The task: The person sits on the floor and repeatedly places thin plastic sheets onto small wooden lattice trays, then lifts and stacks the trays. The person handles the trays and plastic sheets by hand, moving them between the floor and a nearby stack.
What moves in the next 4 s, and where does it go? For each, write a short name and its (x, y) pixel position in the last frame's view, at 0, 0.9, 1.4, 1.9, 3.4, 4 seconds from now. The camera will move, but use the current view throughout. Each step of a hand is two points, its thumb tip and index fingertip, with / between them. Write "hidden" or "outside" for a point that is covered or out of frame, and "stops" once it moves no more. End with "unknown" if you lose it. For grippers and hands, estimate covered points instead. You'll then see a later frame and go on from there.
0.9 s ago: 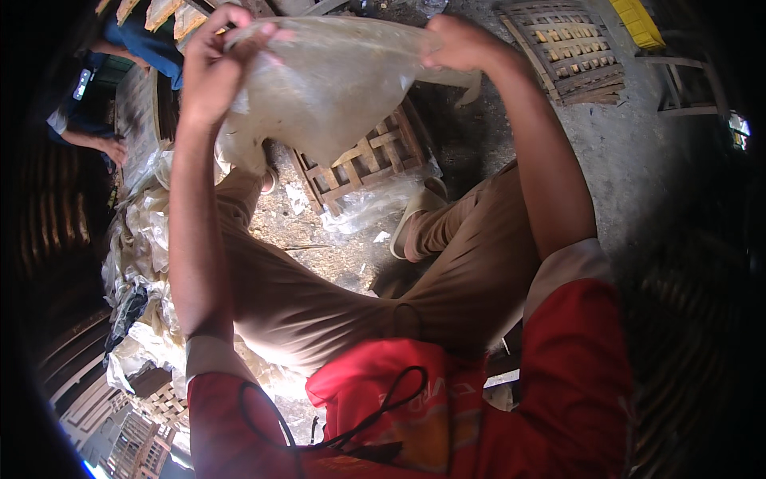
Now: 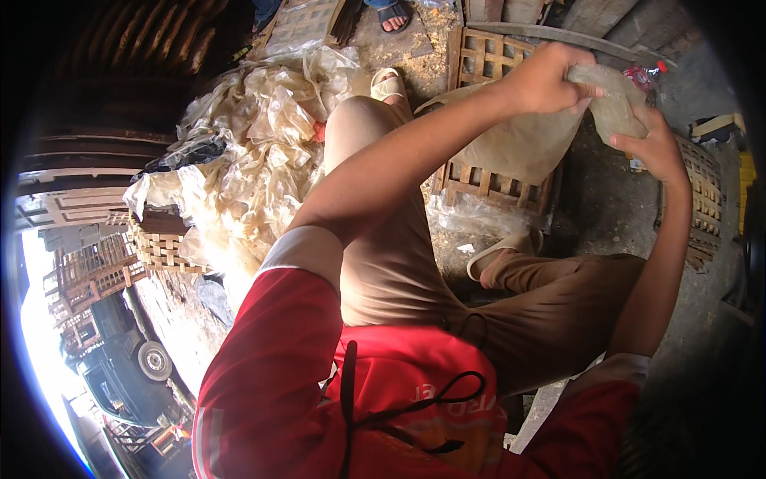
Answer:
translucent plastic sheet: (539, 126) (581, 112) (576, 122) (600, 101) (607, 86) (545, 60)
left hand: (601, 94)/(595, 88) (578, 46)/(578, 55) (544, 19)/(543, 30) (535, 16)/(541, 33) (525, 3)/(536, 24) (523, 3)/(559, 24)
right hand: (620, 132)/(627, 112) (626, 131)/(623, 88) (675, 112)/(670, 104) (695, 111)/(685, 112) (711, 124)/(702, 120) (564, 91)/(582, 61)

